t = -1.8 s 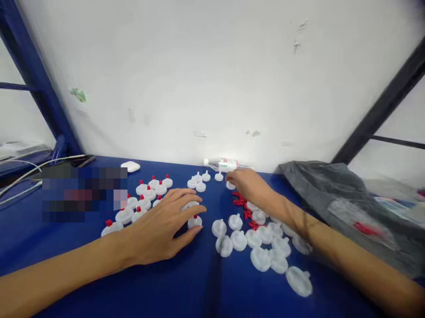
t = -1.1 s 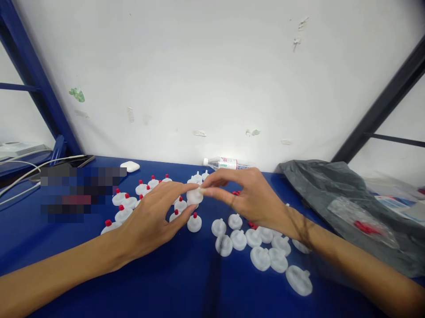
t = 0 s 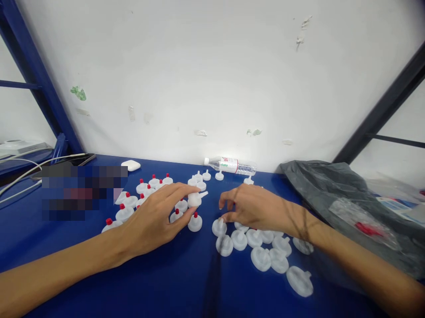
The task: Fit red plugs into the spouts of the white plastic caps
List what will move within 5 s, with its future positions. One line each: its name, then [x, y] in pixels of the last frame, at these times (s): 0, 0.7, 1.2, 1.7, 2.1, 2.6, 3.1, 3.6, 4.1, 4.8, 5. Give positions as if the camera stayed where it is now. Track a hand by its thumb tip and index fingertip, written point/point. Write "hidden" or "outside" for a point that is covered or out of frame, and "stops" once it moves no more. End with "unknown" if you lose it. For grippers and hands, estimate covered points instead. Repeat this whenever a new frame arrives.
white plastic spout cap: [195, 200] [195, 201] [195, 202] [194, 201] [195, 204] [194, 201] [192, 197] [190, 204] [191, 205] [193, 214] [193, 214]
small red plug: hidden hidden hidden hidden hidden hidden [203, 194] [202, 203] [203, 204] hidden hidden
left hand: [194, 207]/[201, 192] [194, 209]/[202, 195] [194, 209]/[203, 195] [191, 207]/[204, 196] [193, 210]/[205, 200] [193, 207]/[202, 195] [193, 205]/[197, 188] [190, 213]/[197, 191] unknown
right hand: [220, 217]/[221, 211] [228, 204]/[229, 199] [245, 196]/[233, 201] [227, 182]/[217, 183] [206, 196]/[203, 192] [208, 197]/[203, 194] [203, 193]/[206, 204] [203, 202]/[208, 213] [205, 202]/[208, 212] [213, 187]/[208, 179] [211, 196]/[203, 186]

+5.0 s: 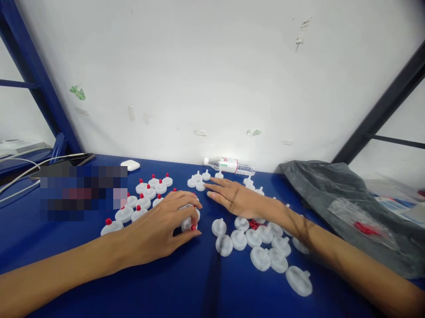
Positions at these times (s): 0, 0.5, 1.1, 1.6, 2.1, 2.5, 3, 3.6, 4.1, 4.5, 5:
white plastic spout cap: [201, 186] [200, 186] [208, 188] [215, 193] [215, 194] [215, 194] [216, 194] [216, 194] [214, 184] [195, 190] [193, 188]
white cap with red plug: [189, 227] [187, 231] hidden hidden [180, 228] stops
left hand: [197, 232]/[194, 229] [196, 229]/[195, 232] [190, 219]/[201, 220] [187, 216]/[200, 214] [185, 209]/[195, 207] [184, 208]/[193, 208] [185, 206]/[193, 203] [184, 205]/[194, 205] [184, 207]/[196, 204] [191, 200]/[192, 182] [193, 207]/[196, 189]
right hand: [210, 196]/[203, 186] [208, 203]/[197, 186] [210, 195]/[204, 183] [219, 189]/[214, 189] [219, 189]/[215, 191] [219, 188]/[214, 191] [220, 186]/[214, 190] [220, 186]/[215, 191] [218, 179]/[216, 183] [208, 196]/[205, 201] [207, 203]/[194, 205]

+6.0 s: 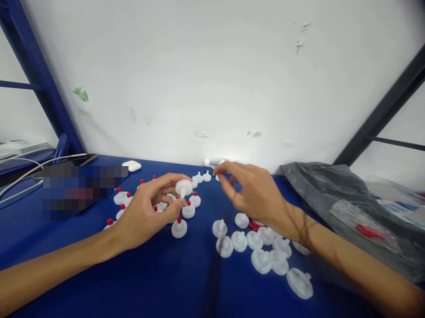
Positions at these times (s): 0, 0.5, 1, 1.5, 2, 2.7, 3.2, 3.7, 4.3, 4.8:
white plastic spout cap: [184, 187] [183, 191] [183, 191] [183, 191] [180, 190] [181, 191] [184, 201] [189, 199] [189, 210] [189, 213]
left hand: [189, 197]/[191, 183] [185, 196]/[190, 186] [186, 198]/[189, 188] [187, 197]/[190, 187] [182, 194]/[188, 186] [193, 199]/[188, 185] [197, 213]/[184, 197] [193, 209]/[195, 190] [191, 221]/[199, 198] [191, 223]/[198, 201]
right hand: [223, 180]/[214, 177] [228, 199]/[223, 196] [246, 198]/[239, 202] [246, 196]/[237, 203] [222, 180]/[224, 184] [198, 204]/[193, 202] [198, 205]/[192, 205] [200, 199]/[198, 198] [204, 210]/[210, 218] [207, 217]/[206, 221]

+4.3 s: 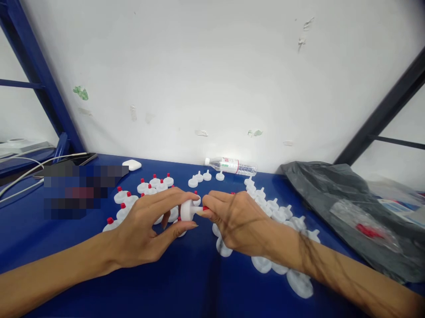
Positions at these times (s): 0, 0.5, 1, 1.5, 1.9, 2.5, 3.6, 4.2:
white plastic spout cap: [189, 210] [188, 213] [189, 214] [190, 200] [215, 195] [217, 200] stops
white plastic spout cap: [193, 182] [193, 182] [193, 182] [193, 182] [193, 182] [196, 177] [204, 190] [205, 195]
small red plug: [205, 208] [203, 211] [202, 213] [208, 205] [213, 199] [218, 193] stops
left hand: [191, 220]/[199, 198] [191, 223]/[198, 200] [190, 224]/[199, 204] [192, 211]/[196, 190] [188, 204]/[196, 198] [199, 177]/[196, 172] [200, 192]/[208, 184] [196, 197]/[208, 188]
right hand: [204, 209]/[210, 218] [207, 216]/[206, 220] [206, 217]/[209, 223] [200, 201]/[212, 214] [213, 187]/[234, 202] [236, 187]/[236, 188] [217, 195]/[211, 177] [220, 199]/[211, 184]

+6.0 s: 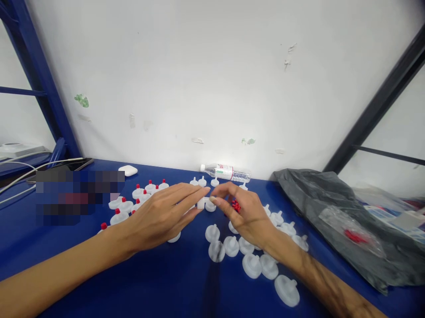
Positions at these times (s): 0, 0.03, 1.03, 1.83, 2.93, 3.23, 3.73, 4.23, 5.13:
white plastic spout cap: hidden hidden [205, 209] [183, 190] hidden hidden hidden hidden hidden
white plastic spout cap: [194, 183] [194, 183] [194, 183] [194, 183] [196, 183] [198, 173] [208, 198] stops
small red plug: hidden hidden [217, 204] [184, 186] hidden hidden hidden hidden hidden
right hand: [214, 200]/[212, 198] [215, 200]/[213, 203] [217, 207]/[219, 221] [227, 192]/[223, 194] unknown

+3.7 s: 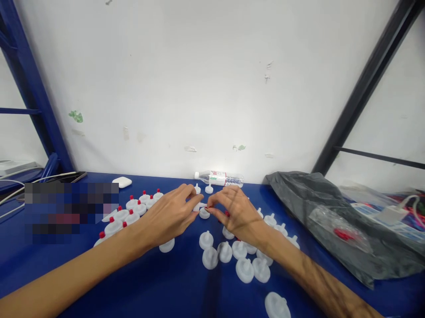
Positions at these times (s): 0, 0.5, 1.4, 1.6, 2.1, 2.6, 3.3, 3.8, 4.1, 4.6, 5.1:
white plastic spout cap: [199, 206] [200, 206] [200, 204] [201, 205] [202, 209] [200, 215] [201, 220] [198, 219] [198, 227] [195, 228] [192, 227]
small red plug: hidden hidden hidden hidden [215, 208] [213, 212] [207, 213] [203, 213] [200, 215] [196, 217] [192, 219]
left hand: [196, 207]/[200, 201] [196, 207]/[204, 199] [172, 210]/[205, 199] [184, 207]/[206, 196] [201, 214]/[208, 197] [202, 218]/[209, 207] [206, 220]/[209, 219] [201, 222]/[203, 218] [197, 230]/[204, 226] [198, 230]/[200, 228] [209, 187]/[211, 181]
right hand: [209, 208]/[210, 208] [209, 208]/[209, 209] [209, 209]/[208, 207] [209, 208]/[208, 205] [212, 209]/[214, 220] [214, 209]/[210, 219] [206, 216]/[210, 224] [222, 193]/[226, 202] [223, 201]/[224, 204] [225, 209]/[224, 211] [224, 208]/[222, 209]

